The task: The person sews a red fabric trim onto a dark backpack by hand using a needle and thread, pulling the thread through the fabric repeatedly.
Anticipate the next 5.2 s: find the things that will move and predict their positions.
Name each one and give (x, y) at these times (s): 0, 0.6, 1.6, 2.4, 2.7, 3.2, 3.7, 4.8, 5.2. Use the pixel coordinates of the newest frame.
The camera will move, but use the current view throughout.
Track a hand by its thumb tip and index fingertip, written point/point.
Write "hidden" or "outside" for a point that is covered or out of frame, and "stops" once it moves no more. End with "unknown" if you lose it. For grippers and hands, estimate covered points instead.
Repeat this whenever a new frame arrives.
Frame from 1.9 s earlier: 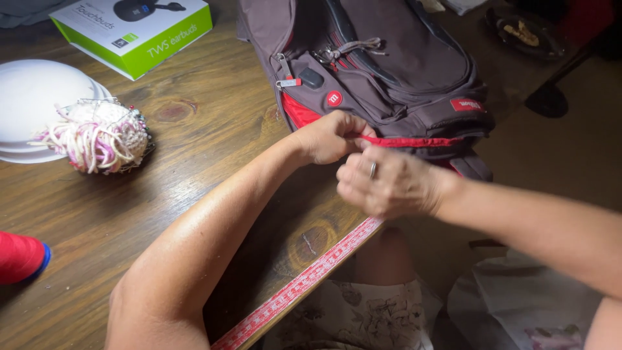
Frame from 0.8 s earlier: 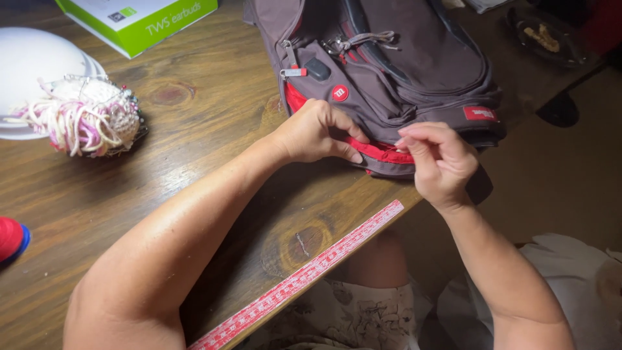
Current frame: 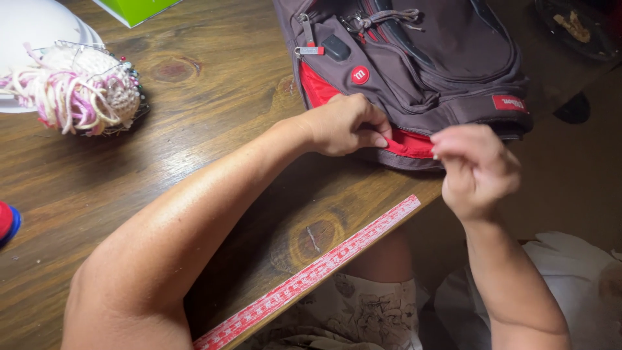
sewing needle with red thread: (433, 156) (402, 153) (399, 152) (405, 150) (434, 158) (419, 159) (411, 153) (395, 150) (395, 150)
left hand: (383, 146)/(384, 143) (388, 143)/(389, 145) stops
right hand: (448, 139)/(440, 149) (427, 144)/(414, 148) (405, 143)/(405, 144) (419, 138)/(420, 143) (442, 145)/(445, 153) (427, 151)/(426, 158) (430, 148)/(422, 150) (409, 137)/(407, 141) (411, 136)/(417, 138)

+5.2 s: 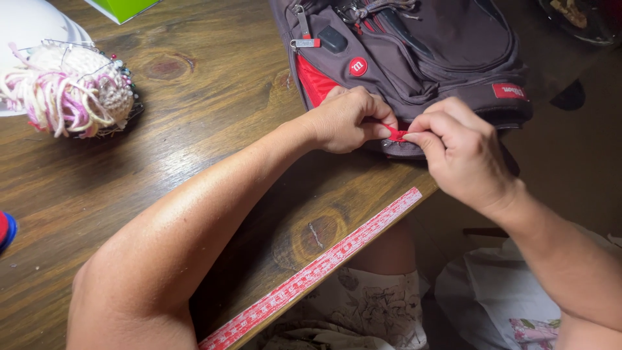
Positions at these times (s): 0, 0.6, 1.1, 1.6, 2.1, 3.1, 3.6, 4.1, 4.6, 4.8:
sewing needle with red thread: (395, 142) (373, 169) (352, 195) (378, 170) (400, 148) (398, 146) (396, 145) (392, 141) hidden hidden
left hand: (390, 134)/(392, 136) (388, 129)/(397, 129) (392, 133)/(394, 134) (393, 137)/(394, 136) (387, 145)/(399, 133) (380, 145)/(393, 139) (380, 143)/(394, 138) (385, 141)/(392, 136) stops
right hand: (410, 127)/(415, 129) (386, 140)/(381, 131) (361, 192)/(356, 184) (391, 201)/(377, 195) (411, 144)/(410, 146) (412, 138)/(408, 141) (402, 140)/(402, 136) (402, 132)/(407, 129) (392, 137)/(388, 138) (385, 150)/(382, 146)

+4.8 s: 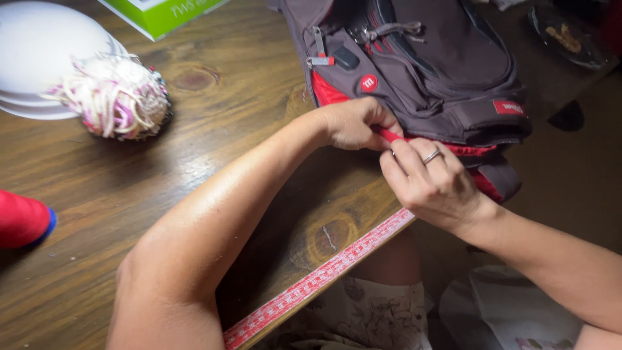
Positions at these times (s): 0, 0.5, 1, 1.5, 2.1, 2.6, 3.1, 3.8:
sewing needle with red thread: hidden hidden hidden (416, 159) (404, 152) (400, 154) (397, 149) (395, 153)
left hand: (391, 147)/(403, 142) (388, 148)/(402, 146) (391, 146)/(397, 139) (388, 157)/(397, 143) (388, 154)/(395, 144) (396, 147)/(397, 145) (390, 146)/(391, 147) (387, 146)/(388, 147)
right hand: (390, 157)/(387, 153) (382, 161)/(389, 162) (352, 182)/(356, 186) (423, 158)/(422, 160) (418, 147)/(415, 154) (418, 146)/(410, 153) (424, 148)/(413, 153) (396, 148)/(400, 144)

